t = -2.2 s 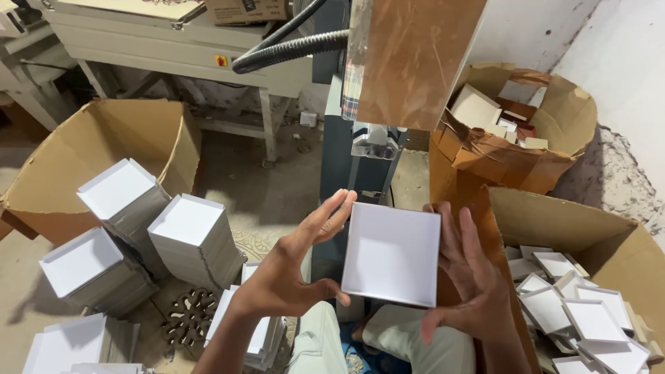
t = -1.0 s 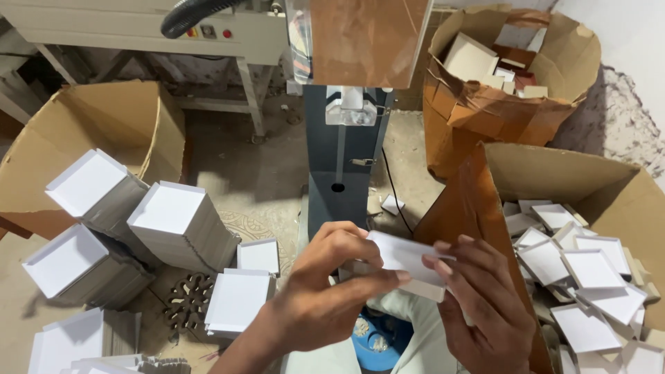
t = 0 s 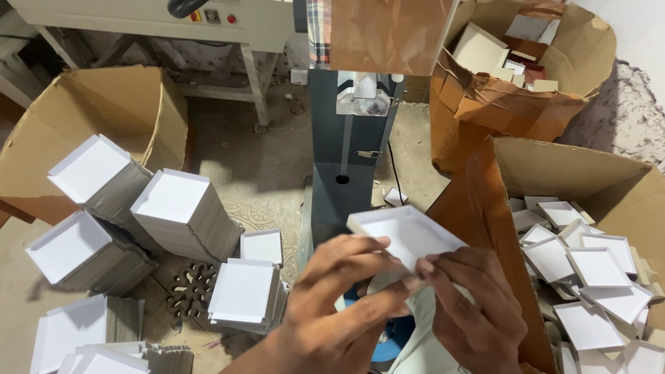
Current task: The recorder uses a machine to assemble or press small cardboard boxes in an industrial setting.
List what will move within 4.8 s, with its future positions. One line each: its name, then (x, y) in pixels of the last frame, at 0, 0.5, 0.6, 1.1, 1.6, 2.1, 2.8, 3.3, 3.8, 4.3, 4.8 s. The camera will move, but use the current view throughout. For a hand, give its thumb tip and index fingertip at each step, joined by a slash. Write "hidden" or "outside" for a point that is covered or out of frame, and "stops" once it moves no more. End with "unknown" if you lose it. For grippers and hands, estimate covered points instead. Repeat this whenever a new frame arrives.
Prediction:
shallow white cardboard tray: (407, 241) (419, 235) (414, 236) (397, 208) (382, 139) (379, 147) (389, 217) (459, 254) (550, 244) stops
shallow white cardboard tray: (242, 291) (242, 291) (242, 291) (242, 291) (242, 291) (242, 291) (242, 291) (242, 291) (241, 287) (347, 238) (362, 131)
left hand: (411, 305)/(415, 284) (402, 286)/(399, 269) (394, 285)/(394, 275) (342, 195)/(341, 186) (318, 86)/(319, 76) (319, 91)/(319, 76) (322, 275)/(305, 140) (348, 325)/(316, 214) (260, 300)/(257, 303) (297, 229)/(295, 223) (308, 99)/(314, 76)
right hand: (430, 273)/(429, 261) (427, 275)/(420, 258) (429, 280)/(415, 255) (412, 200)/(419, 170) (398, 105)/(443, 76) (393, 106)/(452, 65) (376, 260)/(385, 247) outside/(567, 243) unknown

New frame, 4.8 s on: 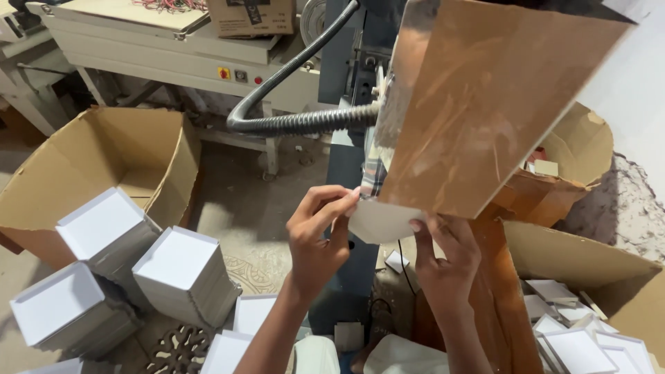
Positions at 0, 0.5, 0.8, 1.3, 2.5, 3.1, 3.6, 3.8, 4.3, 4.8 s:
shallow white cardboard tray: (384, 218) (396, 209) (384, 217) (413, 221) (390, 216) (398, 203) (383, 203) (397, 230) (416, 350) (631, 363)
shallow white cardboard tray: (226, 353) (226, 353) (226, 353) (226, 353) (226, 353) (226, 353) (226, 353) (226, 353) (226, 353) outside
left hand: (346, 204)/(357, 189) (379, 221)/(385, 213) (340, 206)/(350, 192) (377, 235)/(394, 225) (346, 204)/(360, 187) (368, 213)/(376, 204) (345, 204)/(349, 178) (363, 290)/(343, 195) outside/(351, 338) outside
right hand: (418, 222)/(423, 207) (420, 226)/(424, 200) (421, 222)/(422, 204) (423, 232)/(433, 205) (423, 216)/(427, 204) (412, 219)/(424, 193) (412, 212)/(420, 193) (421, 284)/(422, 274) outside/(507, 346) outside

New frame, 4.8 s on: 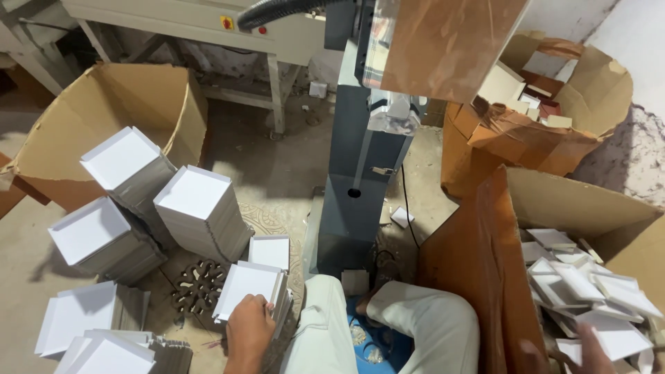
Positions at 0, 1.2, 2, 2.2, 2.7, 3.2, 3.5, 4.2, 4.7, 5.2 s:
shallow white cardboard tray: (247, 291) (388, 108) (415, 123) (386, 116) (407, 118) (382, 122) (387, 141) (392, 238) (413, 257) hidden
left hand: (270, 306)/(263, 310) (373, 124)/(391, 109) (379, 117)/(389, 106) (350, 108)/(363, 94) (382, 125)/(392, 117) (351, 112)/(359, 97) (362, 149)/(349, 115) (365, 301)/(348, 173) (366, 314)/(349, 198) (275, 287)/(272, 290)
right hand: (521, 333)/(568, 320) (425, 141)/(425, 120) (428, 134)/(443, 105) (423, 129)/(425, 105) (427, 142)/(433, 112) (415, 129)/(424, 108) (423, 161)/(422, 141) (413, 280)/(415, 269) (433, 333)/(491, 223) unknown

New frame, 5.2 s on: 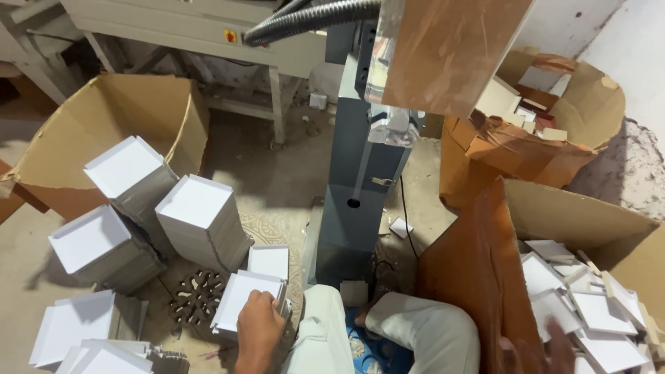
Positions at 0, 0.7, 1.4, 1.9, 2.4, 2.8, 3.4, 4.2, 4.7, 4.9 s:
shallow white cardboard tray: (247, 301) (264, 295) (386, 156) (395, 158) (389, 149) (410, 146) (395, 170) (353, 207) (354, 223) (352, 226)
left hand: (275, 302)/(272, 304) (281, 301)/(279, 298) (354, 132)/(365, 112) (380, 153)/(386, 138) (354, 132)/(368, 113) (370, 146)/(391, 128) (358, 155)/(360, 143) (318, 206)/(327, 190) (319, 222)/(323, 210) (318, 226)/(322, 215)

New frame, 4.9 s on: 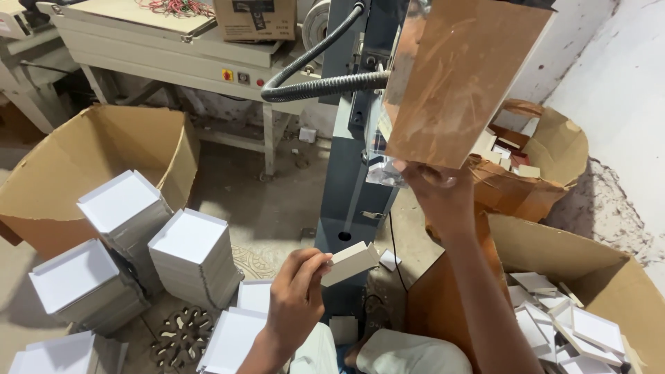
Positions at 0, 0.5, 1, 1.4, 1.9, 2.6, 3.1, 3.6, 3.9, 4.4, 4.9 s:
shallow white cardboard tray: (349, 263) (347, 270) (347, 270) (340, 281) (346, 285) (391, 172) (390, 173) (389, 169) (390, 170) (419, 232) (467, 283)
left hand: (320, 267)/(324, 256) (319, 276)/(324, 261) (322, 278)/(325, 263) (316, 284)/(319, 273) (320, 287)/(322, 277) (361, 157)/(370, 145) (359, 158)/(372, 145) (354, 163)/(366, 145) (357, 167)/(365, 148) (389, 265)/(361, 178) (411, 350)/(394, 206)
right hand: (404, 166)/(414, 150) (405, 154)/(420, 135) (409, 160)/(410, 159) (411, 156)/(421, 133) (428, 184)/(429, 173) (419, 181)/(423, 160) (420, 185)/(422, 165) (418, 182)/(419, 162) (416, 181)/(421, 159) (444, 269)/(451, 246) (498, 363)/(515, 228)

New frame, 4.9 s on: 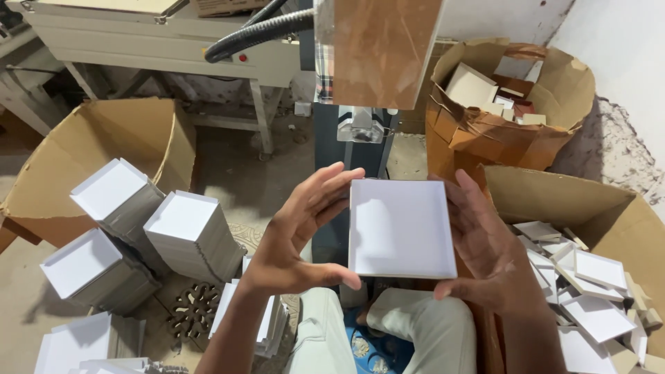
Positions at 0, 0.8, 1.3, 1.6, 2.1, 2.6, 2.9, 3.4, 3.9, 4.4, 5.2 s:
shallow white cardboard tray: (401, 229) (392, 246) (543, 236) (539, 275) (539, 275) hidden hidden hidden hidden hidden hidden
shallow white cardboard tray: (239, 314) (239, 314) (239, 314) (237, 307) (318, 272) (345, 144) (344, 150) (355, 139) (350, 147) (348, 139) (349, 141)
left hand: (354, 293)/(336, 165) (355, 302)/(344, 204) (302, 281)/(275, 248) (264, 305)/(261, 309) (288, 279)/(286, 269) (312, 127)/(316, 112) (311, 135)/(316, 119) (314, 139)/(320, 123) (310, 142)/(319, 125) (312, 134)/(318, 118) (315, 132)/(319, 118)
right hand: (438, 298)/(459, 175) (415, 306)/(442, 204) (509, 299)/(562, 242) unknown

